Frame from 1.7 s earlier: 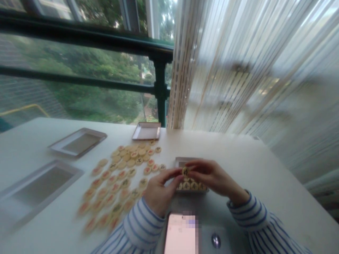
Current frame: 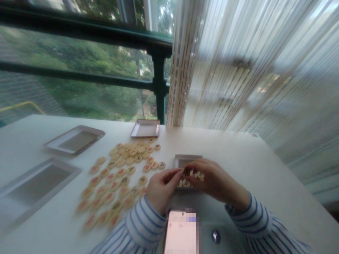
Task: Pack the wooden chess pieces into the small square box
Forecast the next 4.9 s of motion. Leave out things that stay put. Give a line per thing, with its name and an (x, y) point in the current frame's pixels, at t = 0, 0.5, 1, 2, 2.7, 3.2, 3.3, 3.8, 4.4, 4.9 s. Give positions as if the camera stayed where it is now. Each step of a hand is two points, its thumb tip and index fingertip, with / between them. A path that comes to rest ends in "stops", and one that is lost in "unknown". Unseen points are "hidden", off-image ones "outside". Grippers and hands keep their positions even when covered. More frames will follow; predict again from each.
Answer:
round wooden chess piece with black character: (185, 171) (194, 163) (194, 161) (192, 165) stops
left hand: (183, 174)/(184, 171) (178, 174)/(178, 168) stops
right hand: (187, 179)/(184, 174) (196, 170)/(192, 166) (194, 167)/(193, 164) (193, 169)/(193, 167) (193, 169)/(193, 167) (195, 167)/(192, 167) (195, 167)/(192, 167) (195, 169)/(193, 169) (195, 169)/(192, 168) (196, 160)/(194, 161)

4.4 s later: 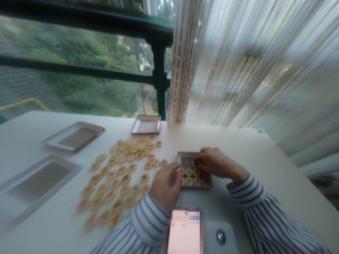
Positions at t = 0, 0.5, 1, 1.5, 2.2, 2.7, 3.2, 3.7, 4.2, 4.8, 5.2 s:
round wooden chess piece with black character: (164, 163) (164, 163) hidden hidden hidden (163, 160) (166, 154) (176, 151) (184, 151) (186, 152) (187, 151)
left hand: (180, 173)/(181, 167) (179, 172)/(180, 165) (164, 161)/(162, 152) (165, 157)/(165, 149) (165, 163)/(164, 160) (164, 164)/(163, 162) (169, 155)/(167, 154) (177, 155)/(176, 151) (186, 156)/(186, 151) (186, 156)/(188, 152) (186, 155)/(188, 145)
right hand: (198, 166)/(195, 165) (199, 157)/(197, 158) (200, 155)/(197, 157) (193, 145)/(191, 148) (188, 151)/(185, 153) (187, 152)/(184, 152) (189, 151)/(186, 151) (196, 151)/(193, 151) (203, 151)/(201, 153) (199, 153)/(197, 155) (192, 151)/(192, 153)

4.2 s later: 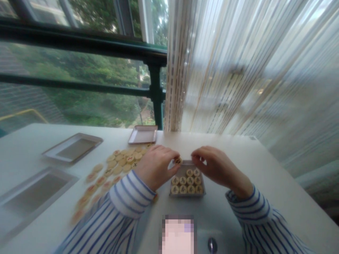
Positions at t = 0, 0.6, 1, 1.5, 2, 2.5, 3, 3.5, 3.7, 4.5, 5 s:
round wooden chess piece with black character: (178, 160) (180, 161) (181, 160) (184, 156) (185, 153) (184, 153) (184, 155) (185, 154) (186, 153) (183, 154) (182, 156)
left hand: (180, 165)/(180, 160) (180, 165)/(182, 161) (180, 163)/(182, 154) (182, 164)/(182, 151) (184, 158)/(183, 152) (183, 155)/(183, 152) (181, 156)/(184, 152) (182, 155)/(184, 151) (183, 157)/(184, 151) (181, 153)/(182, 151) (181, 156)/(183, 154)
right hand: (196, 160)/(194, 161) (192, 161)/(190, 164) (186, 160)/(185, 162) (187, 157)/(187, 157) (189, 154)/(189, 152) (187, 156)/(187, 154) (188, 155)/(186, 156) (188, 153)/(187, 153) (189, 153)/(188, 152) (185, 161)/(183, 154) (185, 164)/(181, 156)

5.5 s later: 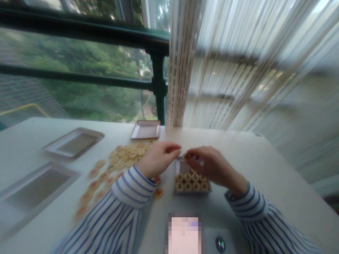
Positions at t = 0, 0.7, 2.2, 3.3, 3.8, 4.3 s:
round wooden chess piece with black character: (187, 156) (186, 165) (186, 169) stops
right hand: (188, 162)/(187, 157) (187, 169)/(188, 165) (188, 170)/(189, 169) (189, 170)/(188, 172) (189, 170)/(188, 172) (190, 170)/(188, 168)

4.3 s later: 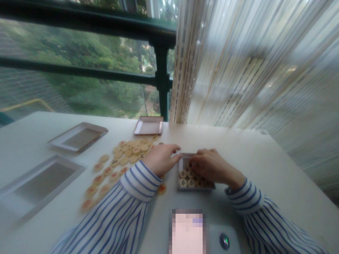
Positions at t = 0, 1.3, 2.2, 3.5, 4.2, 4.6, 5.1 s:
left hand: (182, 155)/(181, 150) (176, 144)/(177, 143) (158, 145)/(159, 143) (126, 177)/(129, 172) (139, 215)/(145, 206) (141, 215)/(148, 204) (141, 214)/(148, 205)
right hand: (193, 167)/(191, 165) (203, 150)/(202, 152) (198, 149)/(196, 149) (182, 167)/(180, 167) (169, 187)/(166, 183) stops

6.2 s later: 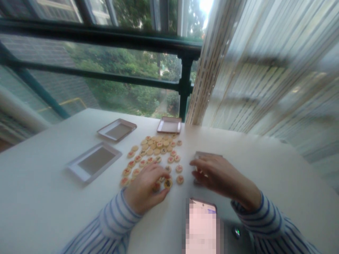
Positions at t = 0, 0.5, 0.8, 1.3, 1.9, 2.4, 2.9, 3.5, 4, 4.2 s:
round wooden chess piece with black character: (167, 183) (181, 175) (192, 166) (203, 155) (203, 153) (204, 152) (204, 153) (203, 152) (203, 147) (203, 147)
left hand: (164, 188)/(169, 180) (177, 179)/(181, 172) (189, 170)/(192, 163) (203, 159)/(205, 152) (203, 156)/(203, 150) (204, 156)/(203, 149) (204, 151)/(203, 150) (204, 150)/(202, 150) (202, 146)/(199, 144) (202, 145)/(200, 144)
right hand: (196, 174)/(192, 169) (207, 168)/(206, 166) (214, 164)/(210, 160) (219, 154)/(218, 157) (208, 154)/(205, 154) (208, 153)/(204, 153) (207, 153)/(203, 153) (207, 153)/(204, 152) (206, 152)/(204, 147) (206, 152)/(204, 148)

